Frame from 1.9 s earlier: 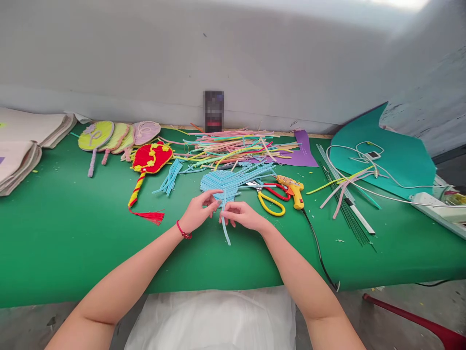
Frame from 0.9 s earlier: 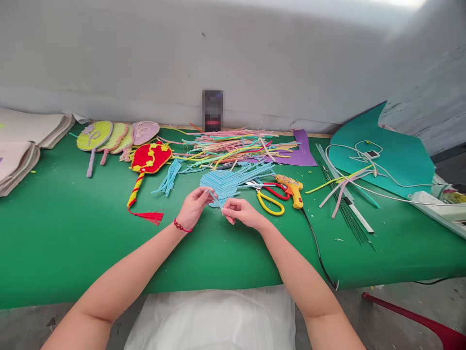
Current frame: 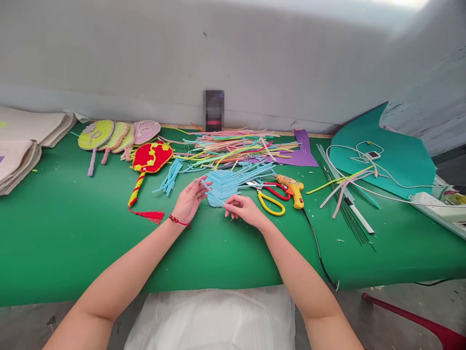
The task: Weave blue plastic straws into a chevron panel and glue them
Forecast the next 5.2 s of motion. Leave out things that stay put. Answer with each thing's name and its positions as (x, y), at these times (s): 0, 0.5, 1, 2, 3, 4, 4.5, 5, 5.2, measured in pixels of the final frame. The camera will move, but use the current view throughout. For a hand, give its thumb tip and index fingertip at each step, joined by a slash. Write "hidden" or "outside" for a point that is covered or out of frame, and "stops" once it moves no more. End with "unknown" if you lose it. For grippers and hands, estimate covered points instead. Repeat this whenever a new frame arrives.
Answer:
left hand: (199, 180)/(207, 179) (205, 183)/(207, 182) (197, 183)/(200, 179) (222, 214)/(216, 194) stops
right hand: (223, 206)/(225, 208) (229, 198)/(228, 200) (229, 200)/(227, 202) (229, 200)/(227, 202) (228, 200)/(228, 201) (225, 200)/(222, 201) stops

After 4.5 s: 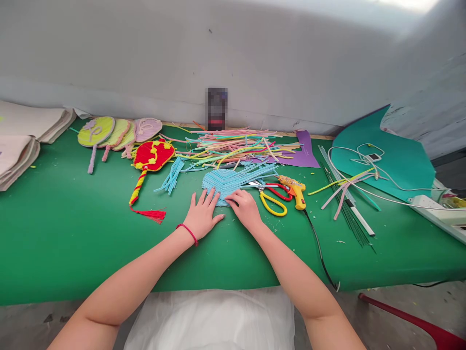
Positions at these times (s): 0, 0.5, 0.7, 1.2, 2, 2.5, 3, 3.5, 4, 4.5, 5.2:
right hand: (227, 200)/(224, 201) (226, 199)/(224, 200) (227, 198)/(224, 199) (226, 198)/(223, 199) (234, 196)/(234, 197) (236, 195)/(237, 196) (232, 196)/(238, 197) (238, 194)/(240, 197) (241, 192)/(240, 195) (264, 183)/(263, 185) (292, 188)/(301, 192)

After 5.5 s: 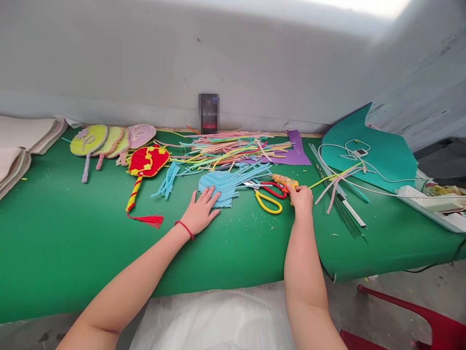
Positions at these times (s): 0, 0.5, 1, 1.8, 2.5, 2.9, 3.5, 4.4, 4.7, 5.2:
yellow hot glue gun: (289, 185) (294, 183) (283, 174) (246, 183) (244, 187) (243, 187) (244, 187) (251, 186) stops
left hand: (219, 210)/(220, 193) (219, 210)/(221, 193) (219, 207)/(220, 193) (216, 202)/(217, 202) (213, 200)/(213, 201) stops
right hand: (287, 185)/(292, 191) (296, 180)/(297, 188) (284, 174)/(289, 179) (245, 195)/(253, 184) (247, 200)/(250, 186) (247, 200)/(249, 187) (249, 200)/(249, 187) (257, 199)/(257, 187) (257, 198)/(258, 187) (260, 197)/(261, 187)

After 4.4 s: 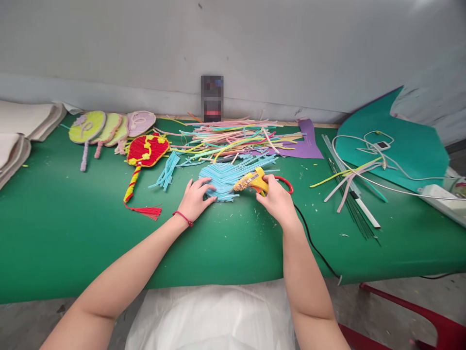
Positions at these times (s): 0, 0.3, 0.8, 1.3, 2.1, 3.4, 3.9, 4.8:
yellow hot glue gun: (254, 180) (255, 179) (258, 179) (257, 172) (225, 178) (230, 178) (232, 179) (240, 180)
left hand: (215, 197)/(215, 192) (215, 197)/(215, 192) (215, 197)/(215, 192) (208, 191)/(206, 183) unknown
right hand: (260, 193)/(261, 181) (260, 193)/(262, 181) (263, 192)/(265, 181) (259, 187)/(265, 175) (233, 191)/(233, 180) (239, 191)/(239, 181) (242, 192)/(240, 182) (251, 194)/(248, 182)

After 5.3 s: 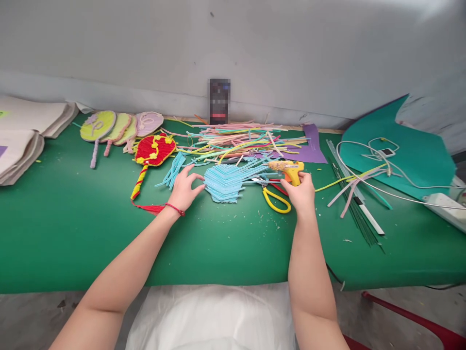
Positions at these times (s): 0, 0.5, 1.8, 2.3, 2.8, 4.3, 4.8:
yellow hot glue gun: (291, 169) (298, 173) (302, 178) stops
left hand: (204, 185)/(203, 181) (197, 183)/(199, 185) (201, 188)/(203, 188) (202, 187)/(204, 187) (202, 185)/(204, 181) (226, 215)/(226, 196) (226, 214)/(225, 196)
right hand: (282, 180)/(295, 174) (295, 175)/(300, 174) (244, 193)/(242, 193) (246, 189)/(244, 190) stops

